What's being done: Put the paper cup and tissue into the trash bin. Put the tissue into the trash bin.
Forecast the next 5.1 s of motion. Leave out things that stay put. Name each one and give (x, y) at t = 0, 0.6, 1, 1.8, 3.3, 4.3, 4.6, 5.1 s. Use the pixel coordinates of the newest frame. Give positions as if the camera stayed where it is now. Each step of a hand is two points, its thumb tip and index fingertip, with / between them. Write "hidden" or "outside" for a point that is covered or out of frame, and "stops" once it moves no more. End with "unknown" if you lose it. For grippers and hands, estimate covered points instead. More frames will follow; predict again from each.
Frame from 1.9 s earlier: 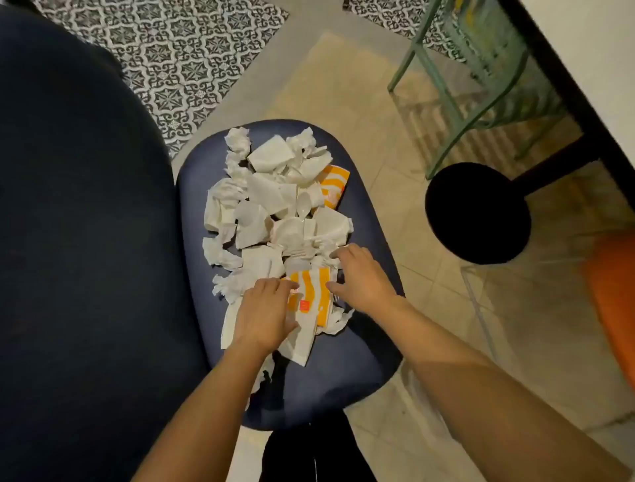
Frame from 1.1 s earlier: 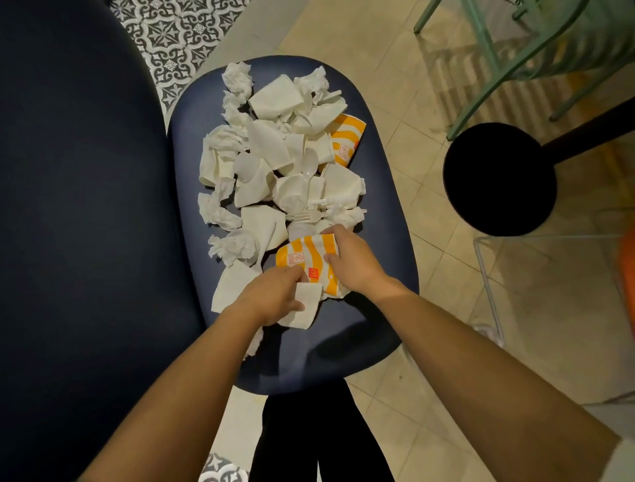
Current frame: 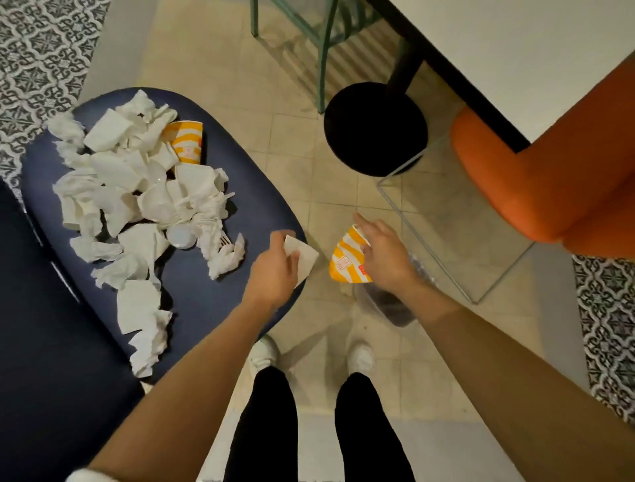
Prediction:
orange striped paper cup: (348, 258) (420, 279) (406, 284) (388, 283) (382, 283) (382, 283) (382, 283) hidden
flattened white paper cup: (301, 258) (400, 282) (392, 278) (378, 274) hidden hidden hidden hidden
crumpled white tissue: (226, 257) (226, 257) (226, 257) (226, 257) (226, 257) (221, 269) (221, 282) (197, 290)
left hand: (292, 249)/(287, 233) (388, 282)/(386, 265) (388, 286)/(387, 274) (384, 285)/(375, 278) (347, 268)/(338, 258) (198, 293)/(189, 277) (187, 298)/(180, 286) (180, 328)/(152, 317)
right hand: (367, 243)/(357, 209) (430, 270)/(417, 245) (414, 280)/(410, 265) (388, 288)/(385, 279) (361, 261)/(354, 247) (216, 278)/(223, 258) (215, 289)/(225, 281) (189, 300)/(184, 287)

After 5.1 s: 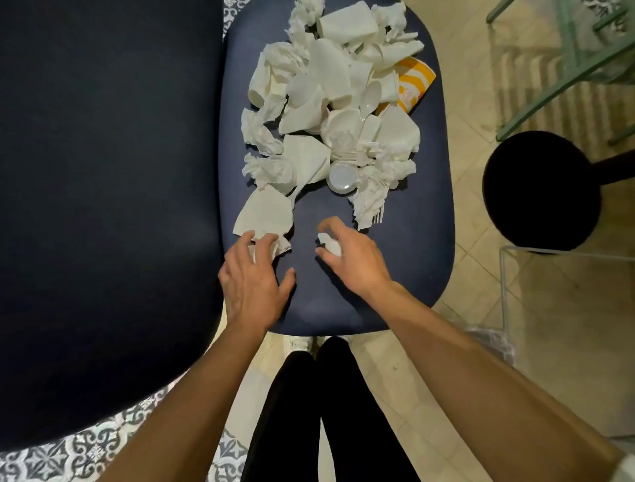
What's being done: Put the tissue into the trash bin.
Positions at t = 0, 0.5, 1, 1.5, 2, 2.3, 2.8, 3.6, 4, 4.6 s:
crumpled white tissue: (329, 244) (332, 245) (346, 239) (348, 226) (362, 219) (363, 223) (364, 230) (405, 217) (453, 267) (564, 383)
crumpled white tissue: (273, 248) (276, 263) (284, 238) (269, 216) (281, 226) (307, 220) (316, 223) (346, 226) (400, 256) (494, 338)
flattened white paper cup: (264, 213) (264, 213) (264, 213) (280, 210) (292, 218) (319, 210) (329, 212) (362, 220) (416, 253) (514, 348)
crumpled white tissue: (369, 198) (369, 198) (369, 198) (369, 198) (369, 198) (365, 198) (364, 197) (412, 188) (453, 242) (562, 359)
left hand: (290, 268)/(272, 238) (276, 269)/(272, 248) (277, 239)/(289, 227) (297, 232)/(258, 206) (300, 227)/(267, 191) (326, 219)/(300, 193) (334, 222)/(311, 197) (367, 228)/(341, 207) (418, 261)/(399, 245) (510, 339)/(496, 333)
right hand: (317, 248)/(320, 232) (310, 245)/(325, 250) (322, 238)/(339, 247) (326, 227)/(337, 230) (354, 205)/(373, 183) (352, 216)/(372, 193) (360, 209)/(368, 208) (404, 227)/(394, 207) (445, 271)/(444, 256) (540, 372)/(548, 366)

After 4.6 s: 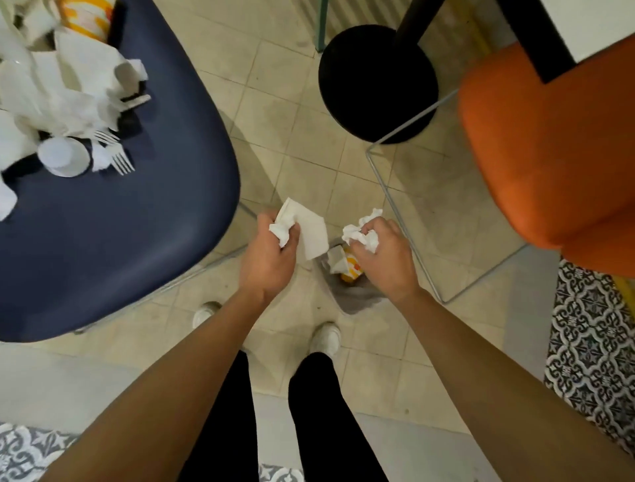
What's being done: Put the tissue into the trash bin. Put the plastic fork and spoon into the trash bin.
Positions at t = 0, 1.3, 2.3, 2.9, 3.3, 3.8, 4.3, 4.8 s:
crumpled white tissue: (359, 238) (359, 272) hidden hidden hidden hidden hidden hidden
crumpled white tissue: (282, 229) (341, 286) (349, 278) (349, 278) hidden hidden hidden hidden
small clear plastic cup: (63, 156) (63, 156) (63, 156) (63, 156) (63, 156) (63, 156) (63, 156) (84, 173)
crumpled white tissue: (89, 113) (89, 113) (89, 113) (89, 113) (89, 113) (89, 113) (89, 113) (122, 134)
left hand: (294, 222)/(284, 223) (356, 271)/(348, 260) (341, 249)/(335, 225) (248, 224)/(231, 199) (131, 195)/(106, 175) (76, 165)/(47, 150) (89, 158)/(60, 135) (99, 171)/(70, 159)
right hand: (349, 239)/(359, 231) (352, 282)/(355, 261) (365, 250)/(361, 233) (281, 217)/(282, 194) (170, 193)/(173, 170) (119, 159)/(119, 142) (101, 114)/(59, 80) (129, 137)/(115, 122)

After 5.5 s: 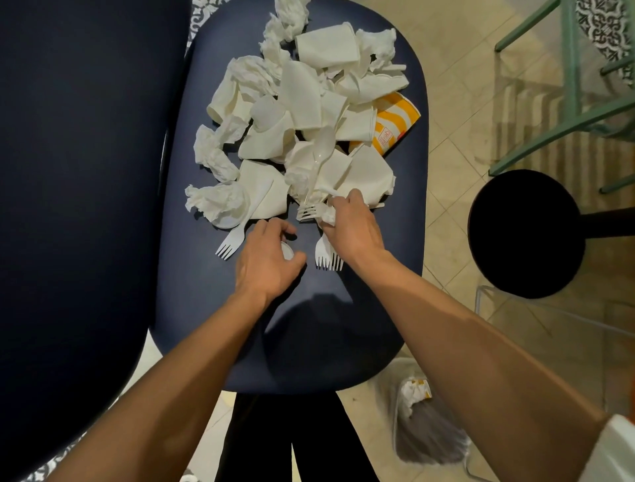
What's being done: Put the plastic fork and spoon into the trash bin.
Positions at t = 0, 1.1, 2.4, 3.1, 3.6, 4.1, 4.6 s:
small clear plastic cup: (287, 250) hidden hidden hidden (438, 456) (444, 472) (416, 437)
crumpled white tissue: (328, 215) (335, 220) (360, 248) (428, 340) (498, 445) (477, 452) (436, 412)
white plastic forks: (312, 213) (320, 210) (342, 241) (410, 312) (483, 413) (467, 428) (430, 396)
white plastic fork: (241, 226) hidden (284, 209) (389, 297) (461, 389) (453, 409) (420, 395)
left hand: (298, 252)/(294, 233) (258, 224)/(244, 199) (286, 226)/(274, 246) (385, 321)/(365, 335) (462, 419)/(442, 420) (453, 434)/(446, 427) (422, 411)/(413, 407)
right hand: (325, 219)/(333, 202) (322, 221)/(328, 213) (347, 260)/(354, 260) (410, 342)/(417, 338) (485, 445)/(486, 445) (469, 453)/(467, 446) (428, 414)/(426, 408)

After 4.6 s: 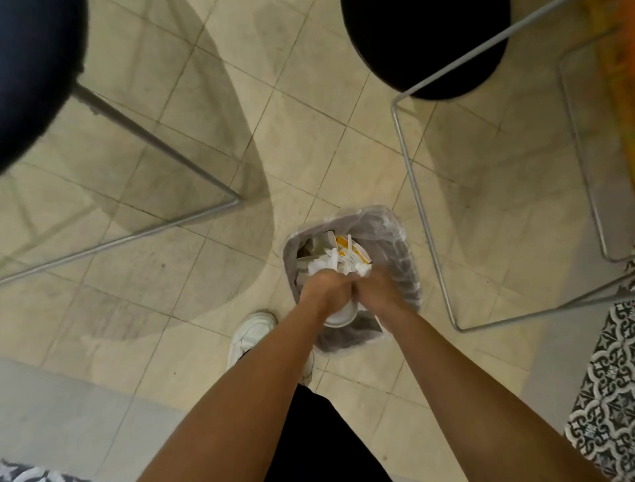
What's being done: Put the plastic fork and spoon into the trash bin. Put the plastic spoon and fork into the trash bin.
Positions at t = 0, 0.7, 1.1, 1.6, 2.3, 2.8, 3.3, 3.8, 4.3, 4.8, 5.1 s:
crumpled white tissue: (359, 268) (340, 257) (343, 261) hidden hidden hidden hidden hidden hidden hidden hidden
left hand: (335, 275)/(330, 278) (331, 261)/(322, 261) (330, 269)/(330, 246) (295, 278)/(290, 236) outside outside outside outside outside outside outside
right hand: (346, 275)/(348, 272) (336, 269)/(347, 254) (349, 272)/(354, 256) (333, 258)/(331, 242) outside outside outside outside outside outside outside

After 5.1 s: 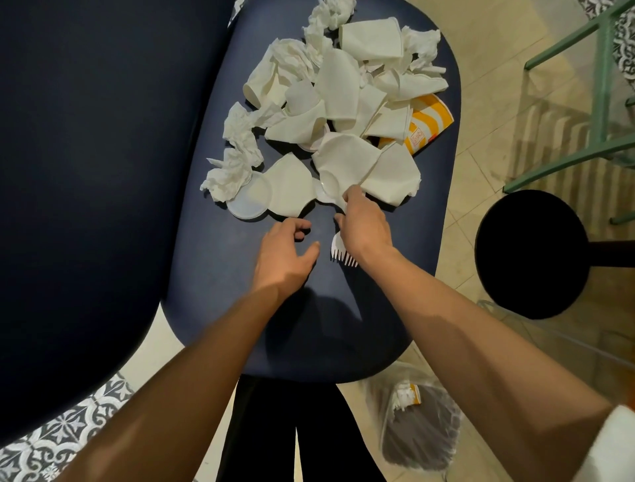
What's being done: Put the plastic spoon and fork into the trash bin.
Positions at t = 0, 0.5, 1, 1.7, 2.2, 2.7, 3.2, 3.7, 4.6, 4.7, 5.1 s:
white plastic spoons: (327, 191) (346, 194) (378, 216) (377, 201) (321, 175) (316, 176) (285, 155) (223, 168) (260, 140) (271, 134) (343, 164)
white plastic forks: (341, 249) (341, 249) (357, 214) (342, 229) (276, 198) (277, 196) (243, 219) (223, 215) (232, 198) (236, 192) (288, 193)
round translucent plastic lid: (249, 196) (249, 196) (249, 196) (249, 196) (249, 196) (258, 184) (243, 212) (231, 231) (249, 226) (252, 221) (295, 229)
crumpled white tissue: (227, 176) (227, 176) (227, 176) (227, 176) (227, 176) (227, 176) (227, 176) (226, 187) (269, 172) (278, 171) (345, 202)
left hand: (316, 239)/(308, 221) (333, 237)/(325, 221) (363, 224)/(350, 208) (329, 243)/(326, 246) (262, 216)/(254, 202) (257, 210)/(257, 194) (245, 217)/(232, 212) (215, 221)/(216, 215) (229, 201)/(228, 209) (232, 195)/(230, 203) (287, 202)/(281, 212)
right hand: (342, 209)/(348, 199) (357, 210)/(363, 220) (385, 234)/(387, 241) (374, 216)/(382, 230) (318, 194)/(332, 210) (315, 193)/(330, 210) (278, 182)/(291, 189) (236, 197)/(232, 163) (258, 174)/(265, 175) (271, 175)/(274, 174) (338, 198)/(343, 190)

